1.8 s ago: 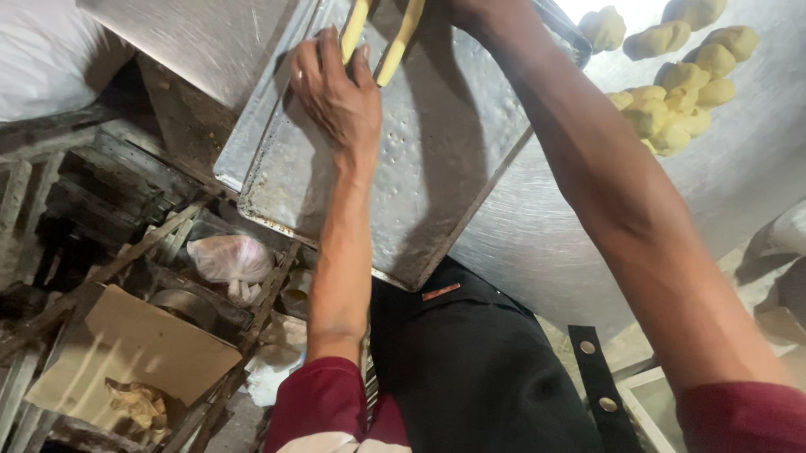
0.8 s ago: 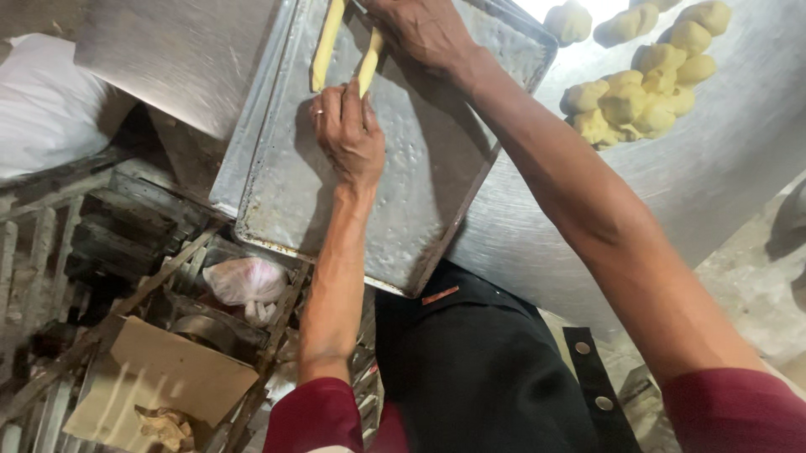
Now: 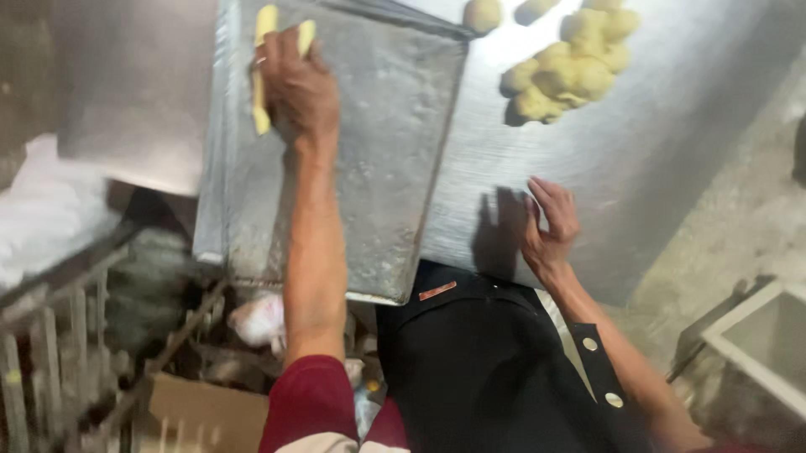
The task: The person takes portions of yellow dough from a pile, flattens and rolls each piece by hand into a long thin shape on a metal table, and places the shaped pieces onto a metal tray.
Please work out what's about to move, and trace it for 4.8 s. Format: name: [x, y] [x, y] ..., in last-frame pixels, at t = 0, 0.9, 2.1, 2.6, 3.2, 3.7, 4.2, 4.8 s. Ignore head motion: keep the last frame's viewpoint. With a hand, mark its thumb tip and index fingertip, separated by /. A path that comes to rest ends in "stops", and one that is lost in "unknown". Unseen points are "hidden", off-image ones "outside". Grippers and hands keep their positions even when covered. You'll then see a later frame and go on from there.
yellow dough stick: [304, 48] [334, 117] stops
yellow dough piece: [482, 14] [499, 118] [563, 271] [562, 271] [594, 274] [555, 263] stops
left hand: [312, 51]/[298, 37] [516, 147]/[513, 126] [568, 273]/[571, 262] [620, 285]/[627, 246] [603, 280]/[619, 243] [583, 241]/[584, 211] [566, 249]/[574, 240] [561, 260]/[569, 251]
right hand: [529, 199]/[530, 182] [545, 246]/[543, 230] [589, 259]/[584, 261] [583, 342]/[573, 338] [510, 291]/[517, 280] [536, 287]/[546, 275] [580, 273]/[590, 263] [567, 264]/[576, 257]

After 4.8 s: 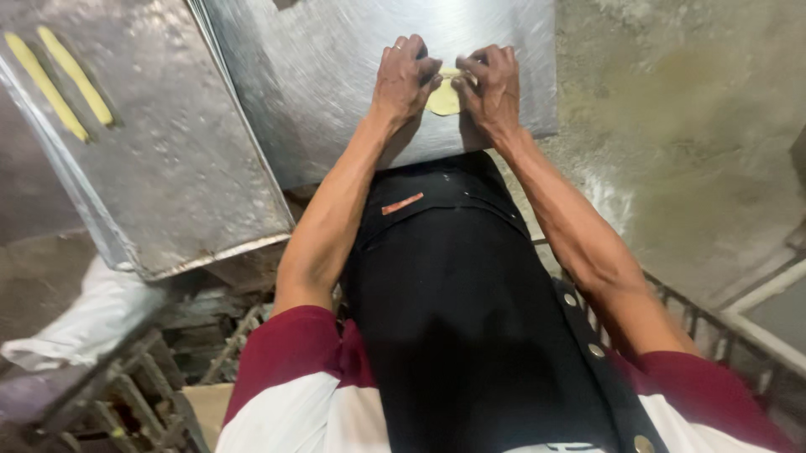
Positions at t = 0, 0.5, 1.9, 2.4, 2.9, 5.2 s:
yellow dough piece: [445, 92] [445, 78] [442, 98] [444, 106] [421, 61] hidden
left hand: [442, 79]/[437, 63] [438, 86]/[432, 64] [474, 111]/[436, 64] [495, 117]/[459, 62] [489, 52]/[466, 9] [451, 94]/[434, 79]
right hand: [454, 79]/[461, 64] [453, 86]/[468, 65] [549, 152]/[547, 150] [538, 243]/[530, 252] [535, 241]/[522, 244] [476, 103]/[490, 88]

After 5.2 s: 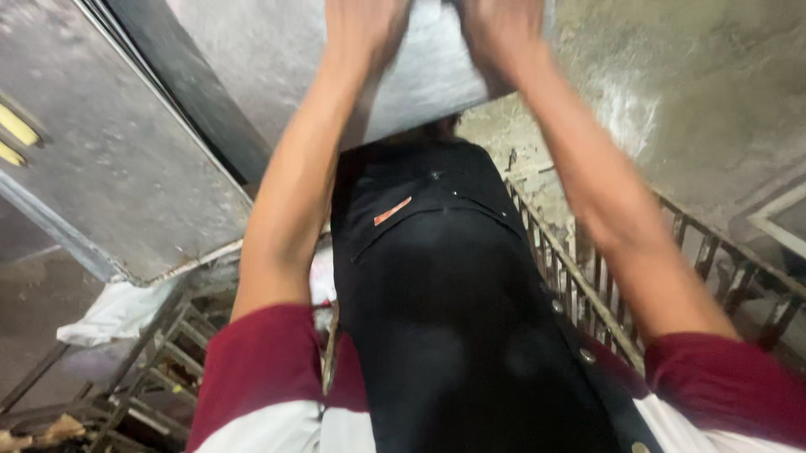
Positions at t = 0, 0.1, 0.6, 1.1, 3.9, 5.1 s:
yellow dough piece: hidden [426, 27] [430, 35] [432, 59] [413, 11] outside
left hand: [421, 23]/[398, 3] [419, 57]/outside [359, 14]/outside [399, 75]/[400, 54] [412, 35]/outside [52, 105]/[48, 108]
right hand: [456, 27]/[474, 1] [449, 48]/outside [506, 41]/outside [461, 69]/[460, 45] [433, 23]/outside outside

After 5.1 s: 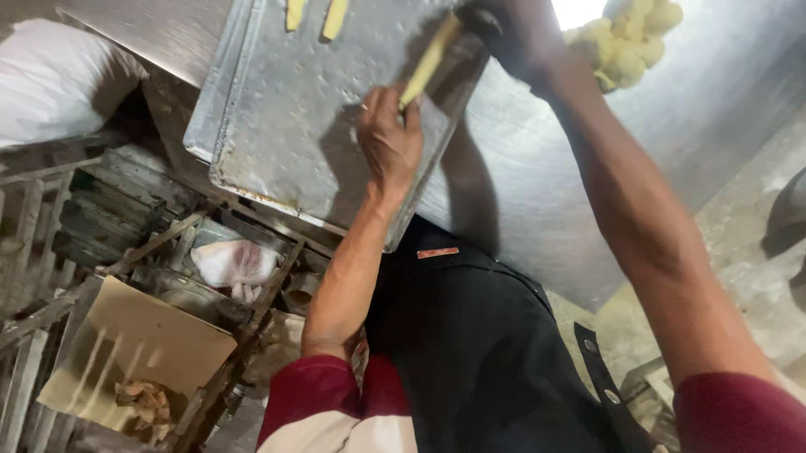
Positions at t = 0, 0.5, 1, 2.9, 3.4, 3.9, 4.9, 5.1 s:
yellow dough piece: [429, 60] [393, 9] [409, 39] stops
yellow dough piece: hidden outside outside hidden [620, 332] [650, 322] [615, 265] [611, 256]
left hand: [417, 97]/[408, 92] [369, 41]/[349, 30] [356, 31]/[343, 22] unknown
right hand: [487, 44]/[489, 33] outside unknown

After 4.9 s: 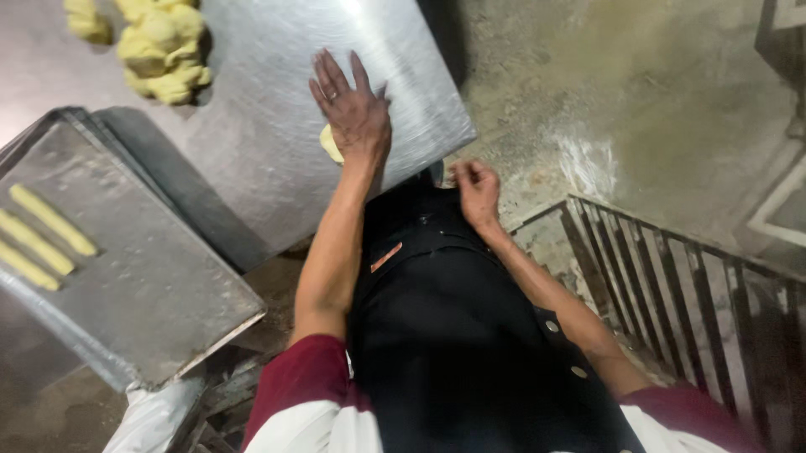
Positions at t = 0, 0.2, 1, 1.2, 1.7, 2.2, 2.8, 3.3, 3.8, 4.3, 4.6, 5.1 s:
yellow dough piece: [335, 142] [327, 140] [357, 138] [363, 146] [356, 137] [361, 136] [359, 132] [393, 160] [397, 79] [400, 67] [419, 90] [409, 68]
left hand: [390, 78]/[354, 52] [379, 77]/[338, 39] [343, 93]/[339, 73] [355, 132]/[349, 107] [355, 124]/[346, 116] [363, 133]/[349, 121] [371, 142]/[356, 119] [437, 173]/[391, 141] [396, 87]/[366, 53] [423, 54]/[384, 10] [447, 80]/[407, 37] [447, 23]/outside
right hand: [460, 163]/[454, 168] [424, 164]/[426, 164] [369, 137]/[363, 117] [368, 124]/[355, 108] [370, 112]/[368, 103] [382, 117]/[375, 104] [386, 126]/[369, 111] [478, 87]/[482, 67] [488, 67]/[494, 45] [491, 66]/[498, 44] [498, 63]/[507, 45] [495, 67]/[498, 54]

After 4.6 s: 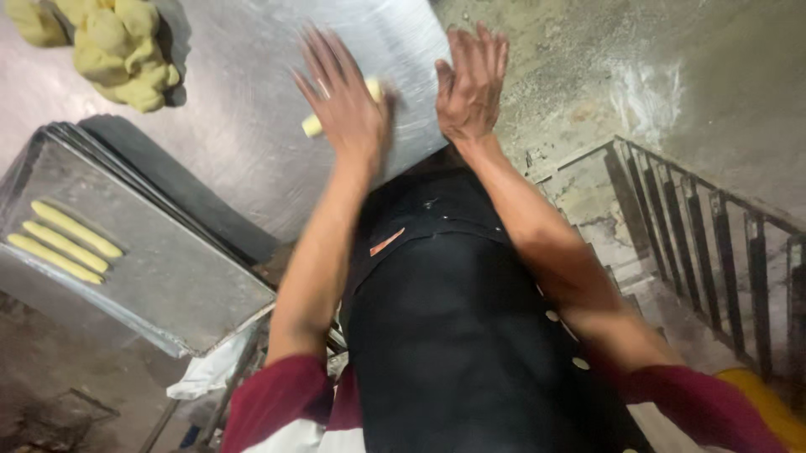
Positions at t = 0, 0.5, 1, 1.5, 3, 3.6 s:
yellow dough piece: [341, 108] [318, 89] [338, 76] [359, 110] [361, 75] [312, 97]
left hand: [386, 78]/[327, 36] [372, 9]/outside [409, 29]/[373, 3] [351, 133]/[343, 117] [323, 86]/[316, 85] [394, 83]/[364, 59]
right hand: [438, 56]/[453, 23] [435, 60]/[446, 33] [449, 50]/[448, 21] [380, 110]/[371, 98] [382, 78]/[395, 38] [485, 143]/[499, 86]

